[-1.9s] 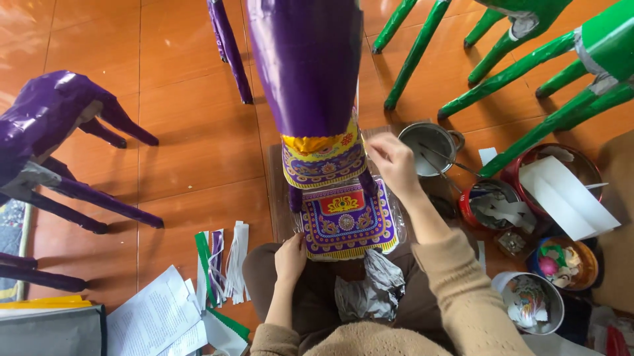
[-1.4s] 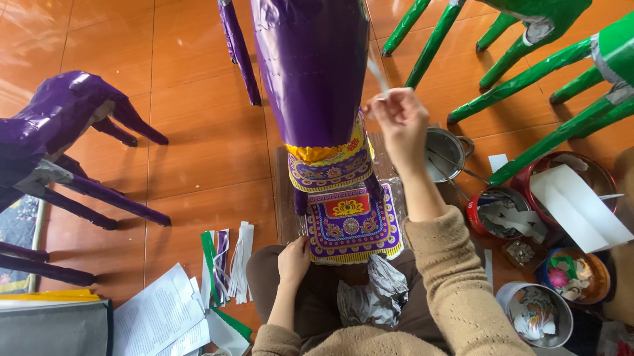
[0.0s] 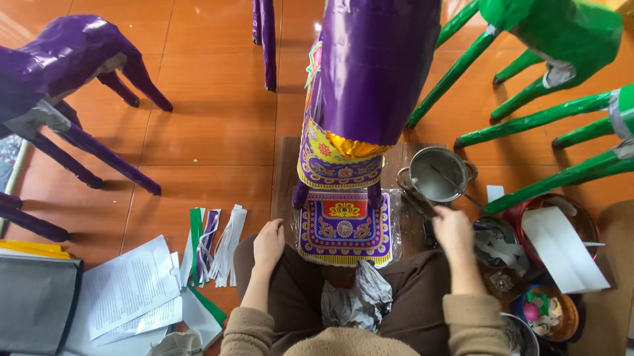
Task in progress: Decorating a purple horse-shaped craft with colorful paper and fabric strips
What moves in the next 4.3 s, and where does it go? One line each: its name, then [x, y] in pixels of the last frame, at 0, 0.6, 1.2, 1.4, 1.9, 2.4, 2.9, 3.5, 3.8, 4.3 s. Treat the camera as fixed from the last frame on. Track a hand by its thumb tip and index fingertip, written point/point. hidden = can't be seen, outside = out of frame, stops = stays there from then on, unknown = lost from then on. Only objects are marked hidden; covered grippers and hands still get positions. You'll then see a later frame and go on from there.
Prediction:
wooden glue stick: [426, 199] [430, 162] [454, 91] [432, 129] [447, 80] [423, 71] [391, 93] [446, 180] [450, 187] [409, 203]
left hand: [281, 227]/[281, 222] [321, 190]/[330, 165] [336, 176]/[348, 136] [336, 170]/[348, 133] [351, 151]/[353, 116] [358, 148]/[359, 124] [360, 148]/[366, 117] [360, 156]/[365, 127] [352, 150]/[354, 125] [342, 151]/[334, 119]
right hand: [441, 218]/[435, 208] [436, 197]/[427, 190] [478, 151]/[471, 137] [453, 164]/[450, 151] [452, 119]/[457, 112] [495, 29]/[490, 62] [444, 32]/[430, 77] [512, 179]/[511, 177] [441, 199]/[444, 202] [407, 219]/[400, 216]

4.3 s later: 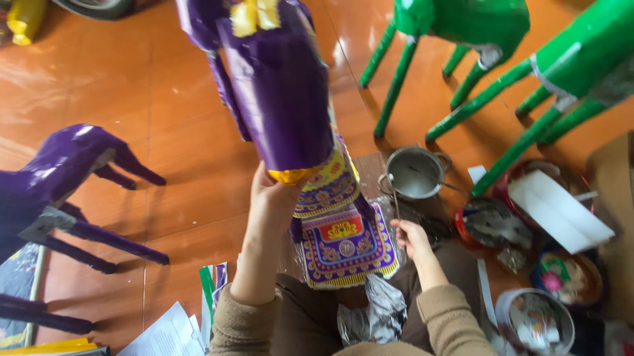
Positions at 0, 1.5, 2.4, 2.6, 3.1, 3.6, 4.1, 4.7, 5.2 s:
wooden glue stick: [396, 206] [301, 208] [340, 211] [349, 205] [345, 198] [352, 146] [396, 157] [393, 201] [345, 146]
left hand: [299, 177]/[284, 153] [244, 151]/[290, 134] [247, 156]/[287, 142] [247, 158]/[285, 147] [249, 160]/[285, 148] [248, 162]/[286, 149] [242, 167]/[278, 151] [267, 209]/[277, 200] [296, 239]/[284, 220]
right hand: [398, 221]/[392, 220] [308, 257]/[302, 252] [351, 266]/[339, 252] [362, 254]/[347, 237] [355, 248]/[345, 232] [367, 176]/[364, 160] [403, 178]/[394, 166] [396, 220]/[396, 214] [421, 128]/[414, 127]

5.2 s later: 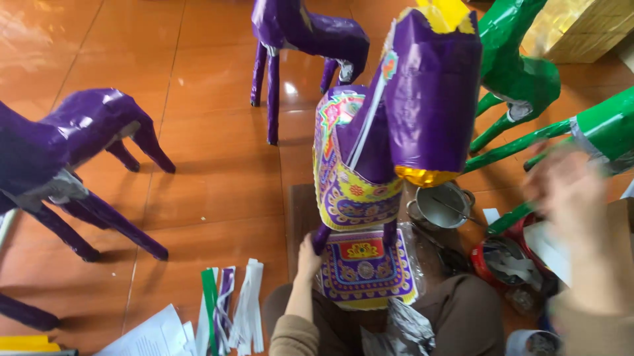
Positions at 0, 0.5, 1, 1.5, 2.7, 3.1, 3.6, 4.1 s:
wooden glue stick: [410, 166] [389, 3] hidden hidden [439, 226] stops
blue zigzag-edged strip with white back: hidden hidden hidden hidden [503, 298] [489, 307] [520, 309] [574, 305]
left hand: [325, 254]/[315, 232] [321, 247]/[315, 234] [322, 246]/[315, 231] [323, 254]/[312, 234] [241, 298]/[242, 302] [304, 275]/[307, 283] [308, 271]/[309, 280] [321, 273]/[321, 276]
right hand: [540, 162]/[533, 160] [364, 89]/[365, 88] [356, 86]/[350, 91] [493, 170]/[487, 168] [494, 292]/[494, 305] [485, 300]/[489, 313] [518, 306]/[515, 306] [553, 296]/[544, 288]

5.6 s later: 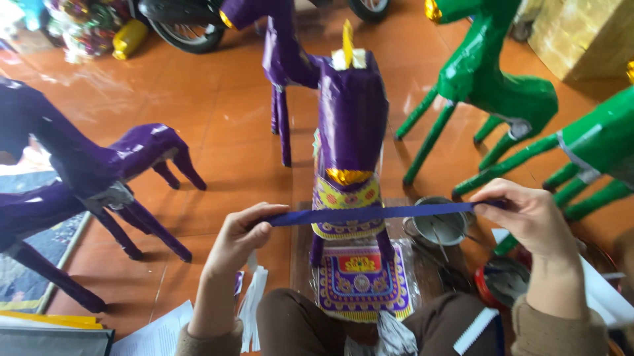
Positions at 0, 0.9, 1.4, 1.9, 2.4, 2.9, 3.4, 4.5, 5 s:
blue zigzag-edged strip with white back: [376, 213] [383, 167] [361, 167] [350, 173] [341, 178] [339, 177] [342, 177] [367, 167] [349, 169]
left hand: [271, 224]/[286, 208] [251, 163]/[249, 159] [274, 154]/[271, 145] [318, 141]/[318, 143] [326, 141]/[324, 143] [327, 139]/[324, 141] [322, 137]/[318, 138] [328, 128]/[327, 134] [315, 135]/[322, 133]
right hand: [474, 211]/[473, 204] [524, 170]/[525, 164] [454, 161]/[455, 157] [383, 143]/[385, 143] [374, 138]/[374, 139] [372, 131]/[374, 135] [367, 135]/[371, 135] [365, 151]/[357, 139] [378, 158]/[373, 137]

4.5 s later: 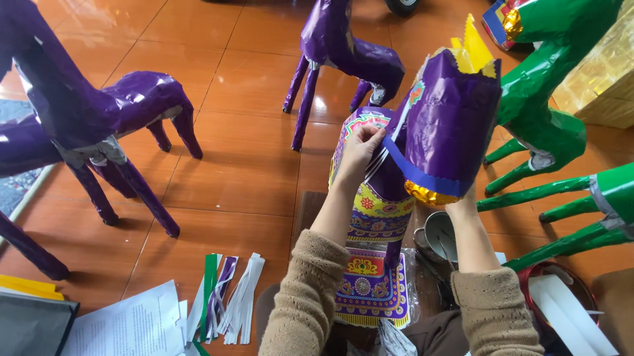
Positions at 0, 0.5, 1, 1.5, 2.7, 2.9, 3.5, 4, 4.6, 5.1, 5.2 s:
blue zigzag-edged strip with white back: [426, 179] [403, 177] [396, 177] [414, 179] [435, 184] stops
left hand: [389, 127]/[384, 132] [380, 133]/[387, 132] [370, 152]/[381, 145] [384, 147]/[390, 135] [416, 222]/[428, 205] [418, 221]/[433, 205] [417, 217]/[435, 200] [420, 222]/[436, 204] [409, 220]/[428, 204] [416, 219]/[434, 205] [418, 219]/[436, 207]
right hand: [425, 160]/[421, 146] [435, 171]/[438, 148] [469, 165]/[447, 142] [483, 165]/[455, 141] [444, 207]/[427, 213] [444, 200]/[427, 214] [438, 204]/[437, 221] [446, 205]/[439, 212] [435, 208]/[440, 213] [440, 206]/[441, 217] [440, 207]/[441, 218]

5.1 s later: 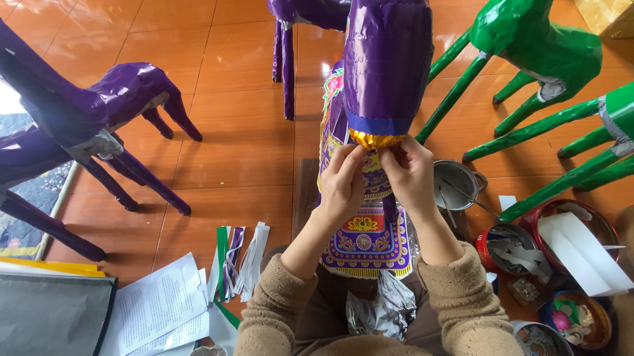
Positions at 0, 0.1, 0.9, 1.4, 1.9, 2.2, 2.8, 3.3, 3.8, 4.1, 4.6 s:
thin white paper strip: hidden hidden hidden hidden hidden hidden hidden hidden hidden [247, 241] [258, 246]
left hand: [356, 162]/[369, 145] [358, 162]/[372, 147] [361, 167]/[368, 144] [246, 239]/[240, 228] [241, 259]/[239, 255] [258, 236]/[249, 232] [254, 231]/[250, 231] [250, 230]/[252, 231] [256, 227]/[255, 232] [251, 230]/[251, 234] [260, 249]/[256, 247]
right hand: [381, 146]/[383, 157] [382, 147]/[384, 158] [376, 154]/[375, 159] [352, 232]/[352, 233] [285, 314]/[284, 318] [284, 302]/[284, 307] [283, 302]/[286, 307] [282, 300]/[285, 305] [283, 299]/[287, 304] [280, 297]/[283, 302] [265, 250]/[266, 243]

